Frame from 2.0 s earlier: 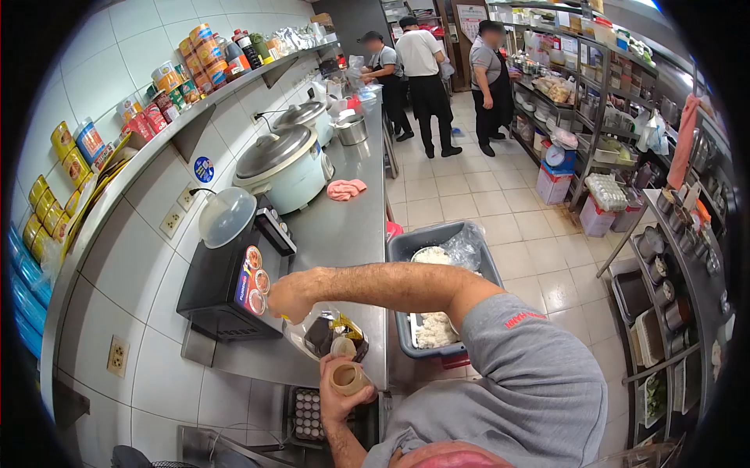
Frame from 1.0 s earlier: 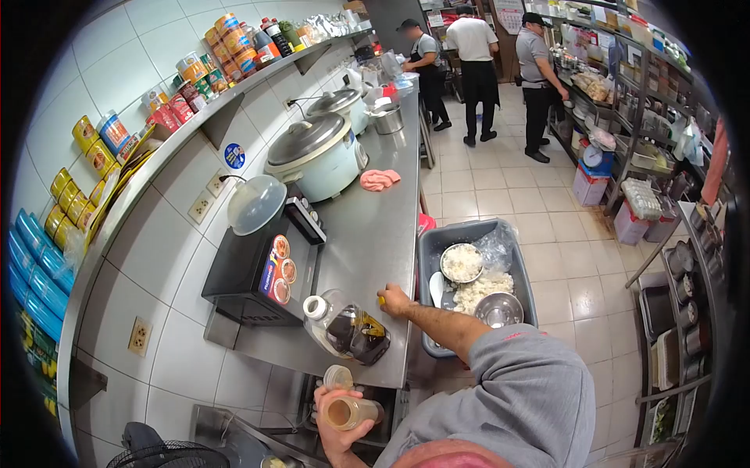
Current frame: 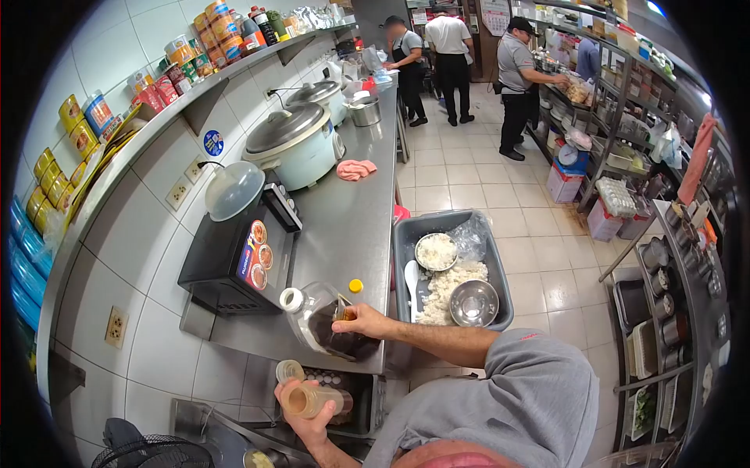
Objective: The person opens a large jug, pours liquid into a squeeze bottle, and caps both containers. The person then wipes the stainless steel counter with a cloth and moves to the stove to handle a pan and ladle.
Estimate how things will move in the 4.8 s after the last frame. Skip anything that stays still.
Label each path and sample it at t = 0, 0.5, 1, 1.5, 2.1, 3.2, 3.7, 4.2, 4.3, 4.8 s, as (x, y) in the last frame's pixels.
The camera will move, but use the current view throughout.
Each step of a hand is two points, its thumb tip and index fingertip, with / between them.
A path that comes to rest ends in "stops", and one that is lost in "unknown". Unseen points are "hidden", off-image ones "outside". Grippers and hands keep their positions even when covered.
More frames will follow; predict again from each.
large clear plastic jug with yellow handle: (328, 323) (415, 369) (556, 390) (598, 412) (573, 438) (566, 437) (568, 439) (572, 443) stops
translucent squeeze bottle: (314, 401) (336, 398) (475, 413) (515, 421) (497, 434) (495, 432) (494, 435) (495, 437) stops
translucent nozzle lid: (289, 372) (313, 366) (458, 393) (508, 400) (483, 414) (480, 412) (481, 414) (483, 417) stops
left hand: (334, 405)/(296, 381) (361, 404)/(321, 376) (494, 413)/(468, 400) (533, 424)/(516, 407) (510, 437)/(495, 423) stops
right hand: (332, 327)/(337, 326) (426, 364)/(442, 364) (563, 380)/(567, 372) (598, 406)/(604, 390) (582, 436)/(596, 414) (572, 442)/(596, 412) (575, 445)/(596, 414) (578, 449)/(600, 418) stops

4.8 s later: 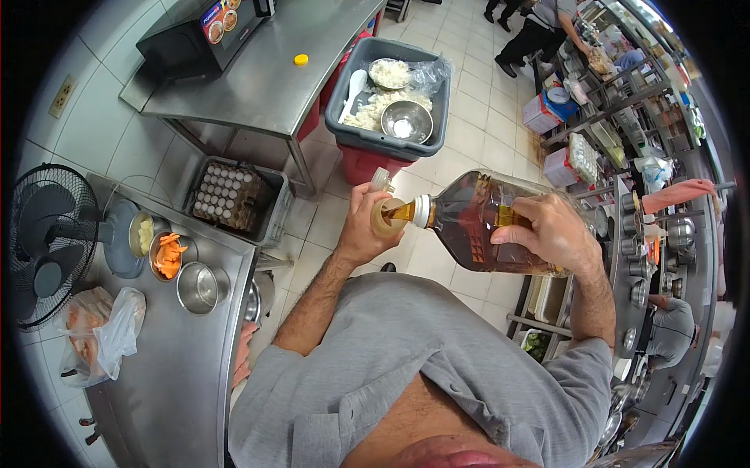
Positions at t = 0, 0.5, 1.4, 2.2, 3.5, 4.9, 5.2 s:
large clear plastic jug with yellow handle: (489, 221) (485, 220) (482, 220) (483, 221) (403, 183) (251, 39) (254, 42)
translucent squeeze bottle: (388, 216) (388, 216) (387, 216) (388, 217) (298, 193) (275, 79) (278, 77)
translucent nozzle lid: (381, 180) (381, 179) (381, 178) (383, 179) (289, 147) (270, 56) (274, 56)
right hand: (495, 241)/(525, 223) (492, 241)/(520, 222) (489, 241)/(516, 220) (490, 243)/(526, 225) (421, 169)/(424, 170) (252, 41)/(259, 38) (273, 46)/(284, 42)

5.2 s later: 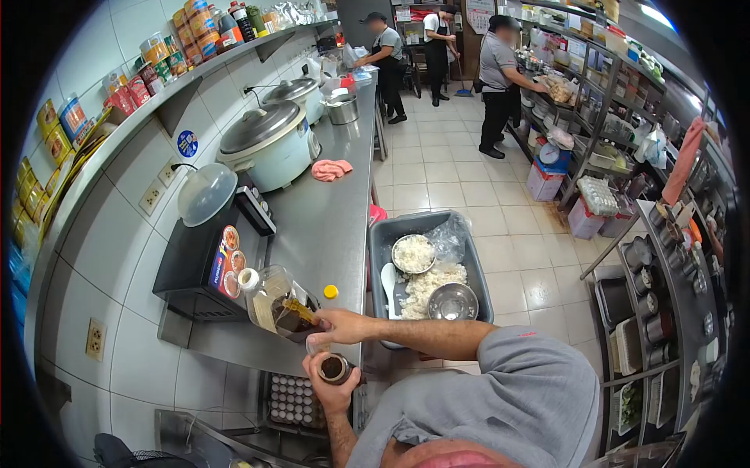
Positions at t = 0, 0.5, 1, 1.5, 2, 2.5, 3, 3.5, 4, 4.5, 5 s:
yellow screw cap: (330, 291) (330, 291) (330, 291) (330, 291) (330, 291) (330, 291) (330, 291) (328, 288) (294, 280) (253, 270) (256, 276)
translucent squeeze bottle: (334, 370) (348, 353) (340, 347) (338, 356) (332, 358) (326, 360) (320, 357) (314, 354) stops
translucent nozzle lid: (318, 346) (336, 321) (328, 303) (329, 351) hidden hidden hidden (314, 351) stops
left hand: (357, 372)/(330, 357) (370, 358)/(348, 341) (360, 351)/(334, 333) (357, 354)/(329, 336) (349, 355)/(328, 342) (346, 356)/(323, 343) (348, 353)/(330, 343) (334, 351)/(307, 342) stops
right hand: (311, 337)/(315, 316) (324, 333)/(333, 321) (334, 322)/(315, 294) (342, 351)/(326, 352) (331, 368)/(316, 364) (324, 354)/(313, 344) (321, 366)/(311, 355) (313, 300)/(306, 284) (333, 302)/(326, 294) (249, 282)/(229, 280) (238, 287)/(240, 273)

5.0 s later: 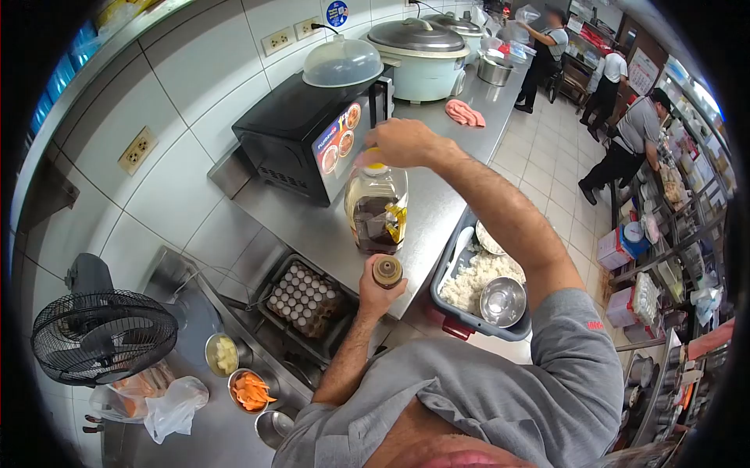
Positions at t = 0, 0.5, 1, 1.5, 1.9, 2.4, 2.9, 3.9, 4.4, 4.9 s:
large clear plastic jug with yellow handle: (377, 207) (377, 207) (377, 207) (377, 207) (377, 207) (373, 215) (406, 287) hidden hidden hidden
yellow screw cap: (375, 165) (371, 162) (369, 167) (370, 162) (371, 158) (367, 155) (346, 239) hidden hidden hidden
translucent squeeze bottle: (388, 273) (388, 272) (388, 272) (388, 272) (387, 271) (387, 363) outside outside outside outside
translucent nozzle lid: (388, 270) (388, 268) (388, 269) (388, 270) (388, 269) (385, 359) outside outside outside outside
left hand: (404, 281)/(385, 257) (407, 280)/(384, 256) (407, 282)/(388, 258) (407, 280)/(389, 257) (408, 280)/(386, 258) (411, 357)/(376, 351) outside outside unknown
right hand: (369, 164)/(374, 153) (364, 176)/(358, 159) (379, 164)/(363, 149) (368, 163)/(368, 152) (372, 179)/(376, 164) (380, 234)/(379, 224) (406, 266)/(414, 273) unknown

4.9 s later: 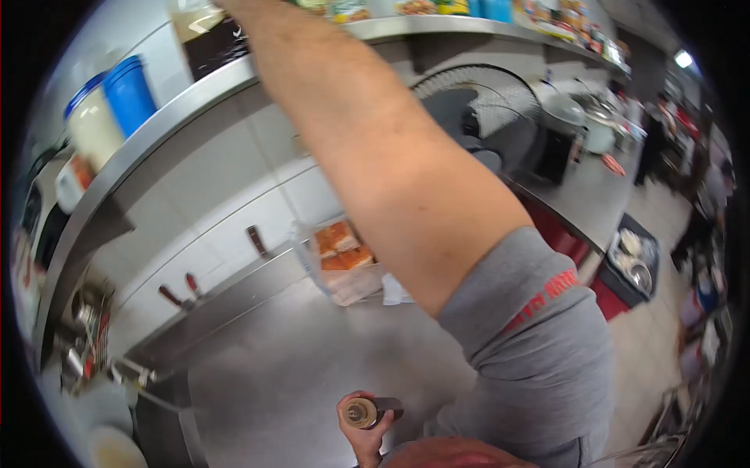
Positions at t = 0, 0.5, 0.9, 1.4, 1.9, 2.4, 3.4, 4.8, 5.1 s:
large clear plastic jug with yellow handle: (211, 37) outside hidden hidden hidden hidden hidden hidden hidden
translucent squeeze bottle: (373, 412) (436, 391) (589, 378) (670, 321) (703, 285) (720, 286) hidden (717, 207) (710, 190)
translucent nozzle lid: (359, 413) (419, 387) (577, 354) (668, 306) (703, 278) (725, 279) hidden (717, 201) (709, 184)
left hand: (393, 412)/(359, 395) (451, 398)/(424, 368) (594, 372)/(591, 359) (675, 347)/(675, 328) (705, 292)/(706, 278) (726, 290)/(726, 277) unknown
right hand: outside (304, 224)/(287, 181) (594, 373)/(593, 349) (676, 328)/(680, 325) (703, 301)/(705, 291) (711, 296)/(716, 293) (727, 273)/(729, 271) (716, 215)/(715, 210) (710, 198)/(709, 192)

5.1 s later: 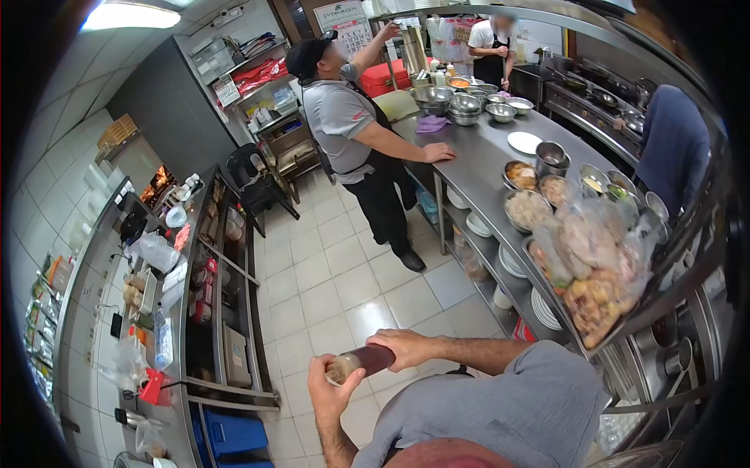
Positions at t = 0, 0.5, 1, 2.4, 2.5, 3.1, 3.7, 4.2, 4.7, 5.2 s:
translucent squeeze bottle: (366, 362) (279, 268) (265, 207) (265, 141) (268, 134) (288, 115) (305, 98) (329, 81) (330, 76) (335, 77)
translucent nozzle lid: (340, 370) (260, 266) (251, 202) (258, 135) (261, 129) (284, 110) (302, 94) (325, 79) (331, 74) (338, 77)
left hand: (365, 371)/(337, 362) (271, 267)/(258, 260) (258, 202)/(251, 200) (262, 135)/(260, 135) (265, 128)/(262, 128) (286, 110)/(285, 109) (303, 96)/(304, 93) (328, 82)/(330, 80) (330, 75)/(328, 73) (340, 78)/(336, 78)
right hand: (393, 368)/(368, 343) (298, 281)/(287, 263) (277, 219)/(274, 204) (268, 150)/(270, 143) (271, 143)/(273, 135) (290, 122)/(294, 115) (304, 105)/(308, 100) (327, 86)/(329, 81) (332, 75)/(332, 73) (335, 75)/(333, 74)

